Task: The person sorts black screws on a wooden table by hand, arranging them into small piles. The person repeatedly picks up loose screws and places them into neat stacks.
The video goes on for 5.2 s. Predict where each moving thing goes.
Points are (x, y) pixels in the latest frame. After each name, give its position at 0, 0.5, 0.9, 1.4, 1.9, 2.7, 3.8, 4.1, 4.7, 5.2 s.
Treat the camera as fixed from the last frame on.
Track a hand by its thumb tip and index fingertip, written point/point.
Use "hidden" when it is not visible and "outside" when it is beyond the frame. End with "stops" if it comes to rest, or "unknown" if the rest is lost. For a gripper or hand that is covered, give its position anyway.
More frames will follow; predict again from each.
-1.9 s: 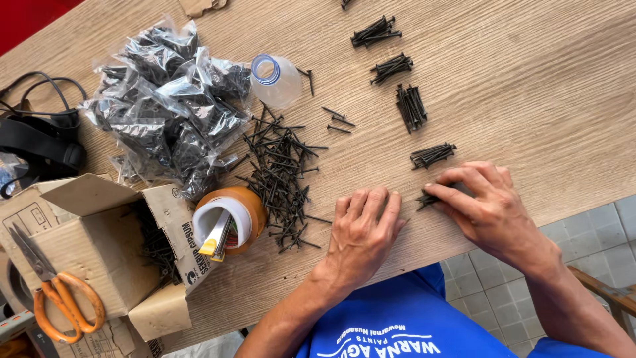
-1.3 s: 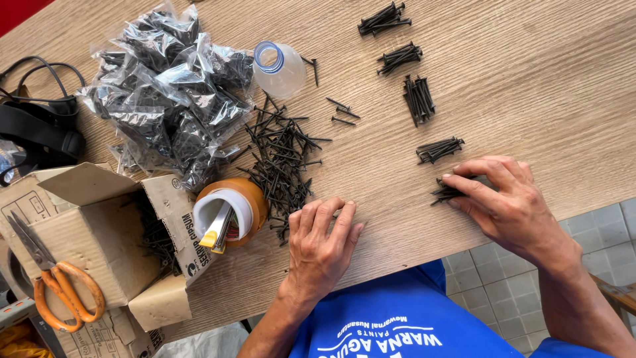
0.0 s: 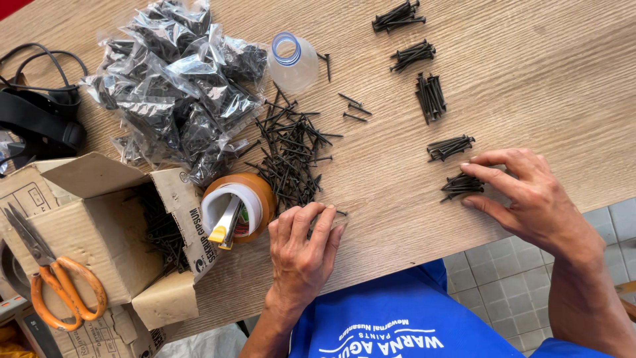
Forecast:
bunch of black screws: (462, 185) (464, 186) (424, 201) (403, 212) (399, 216) (402, 213) stops
left hand: (339, 223)/(333, 209) (343, 223)/(337, 208) (400, 226)/(394, 209) (398, 213)/(398, 209) (387, 215)/(399, 197) (392, 213)/(398, 190) (392, 213)/(400, 192) (393, 214)/(404, 190) (392, 215)/(394, 183) (387, 210)/(394, 202)
right hand: (466, 200)/(464, 168) (465, 199)/(464, 167) (430, 210)/(427, 200) (418, 222)/(412, 217) (407, 226)/(402, 211) (416, 229)/(410, 222) (421, 224)/(417, 220) (433, 226)/(427, 223) (421, 234)/(420, 216) (416, 237)/(415, 211)

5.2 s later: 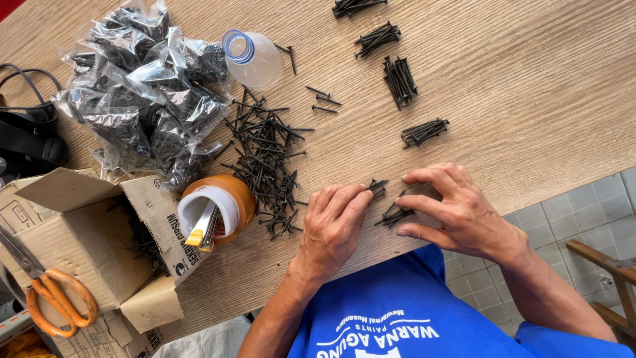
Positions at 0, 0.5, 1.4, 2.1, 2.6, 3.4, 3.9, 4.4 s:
bunch of black screws: (385, 201) (384, 200) (383, 201) (383, 200) (383, 200) (399, 195) (440, 171) (441, 169)
left hand: (366, 203)/(372, 194) (366, 203)/(367, 192) (367, 205)/(368, 178) (366, 204)/(367, 178) (364, 202)/(369, 179) (387, 208)/(384, 186) (431, 180)/(428, 168) (432, 184)/(425, 164)
right hand: (398, 227)/(395, 201) (398, 227)/(397, 202) (399, 223)/(391, 197) (401, 215)/(394, 198) (399, 217)/(392, 202) (395, 203)/(393, 186) (446, 172)/(435, 156) (445, 176)/(439, 153)

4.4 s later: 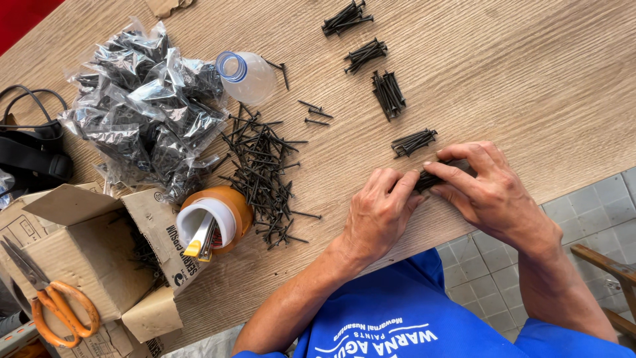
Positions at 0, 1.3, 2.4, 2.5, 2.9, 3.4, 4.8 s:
bunch of black screws: hidden hidden (341, 196) (340, 195) (347, 192) (347, 191) (363, 200)
left hand: (423, 193)/(416, 174) (306, 211)/(296, 193) (315, 214)/(321, 218) (316, 216)/(319, 220) (331, 207)/(330, 204) (332, 186)/(339, 176) (348, 183)/(362, 164)
right hand: (435, 185)/(428, 163) (315, 185)/(307, 182) (356, 203)/(346, 197) (358, 201)/(348, 196) (360, 194)/(351, 185) (360, 190)/(349, 183) (369, 182)/(373, 181)

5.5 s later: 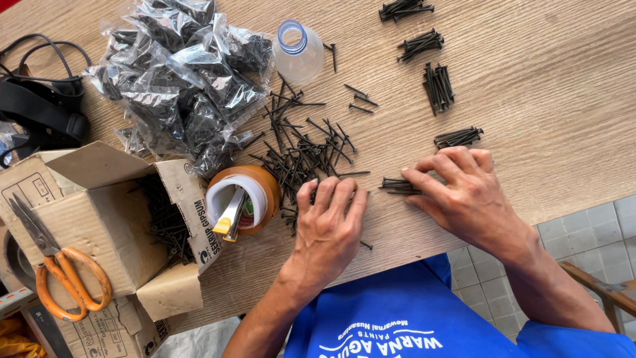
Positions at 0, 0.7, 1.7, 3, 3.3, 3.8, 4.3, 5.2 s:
bunch of black screws: (400, 186) (403, 184) (394, 172) (400, 169) stops
left hand: (354, 203)/(363, 197) (375, 194)/(384, 189) (328, 215)/(334, 204) (345, 207)/(355, 201) (373, 214)/(378, 210) (359, 216)/(368, 204) (353, 216)/(360, 198) (356, 228)/(360, 190)
right hand: (408, 193)/(409, 176) (409, 198)/(407, 172) (392, 177)/(393, 167) (388, 216)/(387, 207) (405, 208)/(402, 202) (402, 208)/(396, 202) (394, 208)/(389, 198) (366, 233)/(372, 193)

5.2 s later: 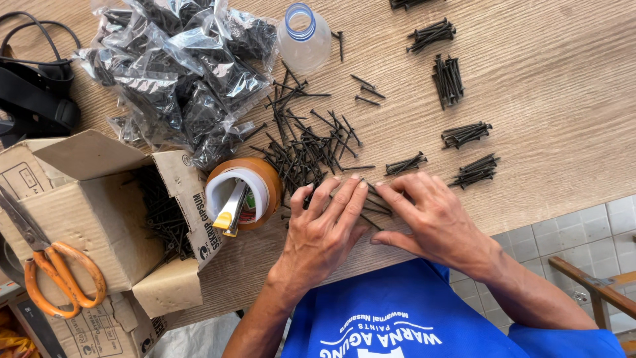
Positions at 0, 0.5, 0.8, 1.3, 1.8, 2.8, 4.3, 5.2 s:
bunch of black screws: (405, 164) (405, 164) (398, 179) (453, 219) (457, 125) outside outside hidden
small bunch of black screws: hidden hidden hidden hidden hidden hidden (354, 162) (378, 180)
heap of loose black screws: (307, 151) (307, 151) (307, 151) (307, 151) (307, 151) (307, 151) (286, 139) (296, 144)
left hand: (359, 223)/(366, 185) (377, 211)/(382, 190) (385, 208)/(386, 187) (445, 226)/(448, 210) (592, 167)/(602, 163) outside (331, 176)/(333, 167) (362, 199)/(359, 173)
right hand: (370, 229)/(377, 189) (403, 195)/(397, 189) (406, 188)/(396, 185) (475, 227)/(456, 219) (595, 172)/(581, 181) outside (368, 168)/(362, 165) (388, 196)/(389, 190)

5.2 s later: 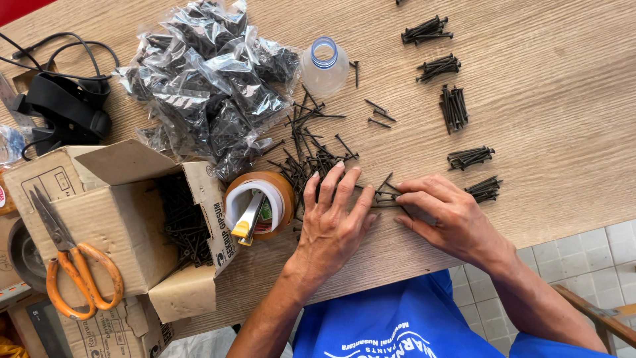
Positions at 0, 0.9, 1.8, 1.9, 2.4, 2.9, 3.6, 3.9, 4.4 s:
small bunch of black screws: (389, 196) (388, 195) (399, 189) (399, 189) (391, 164) stops
left hand: (372, 214)/(371, 189) (372, 198)/(374, 189) (382, 185)/(387, 186) (381, 186)/(386, 186) (383, 189)/(378, 159) (380, 202)/(377, 189) (354, 209)/(362, 196) (346, 211)/(354, 194) (368, 217)/(370, 201)
right hand: (397, 211)/(399, 205) (391, 182)/(384, 181) (405, 179)/(409, 183) (406, 177)/(411, 183) (400, 161)/(406, 164) (394, 167)/(395, 162) (398, 203)/(398, 196) (388, 206)/(378, 201) (403, 200)/(388, 197)

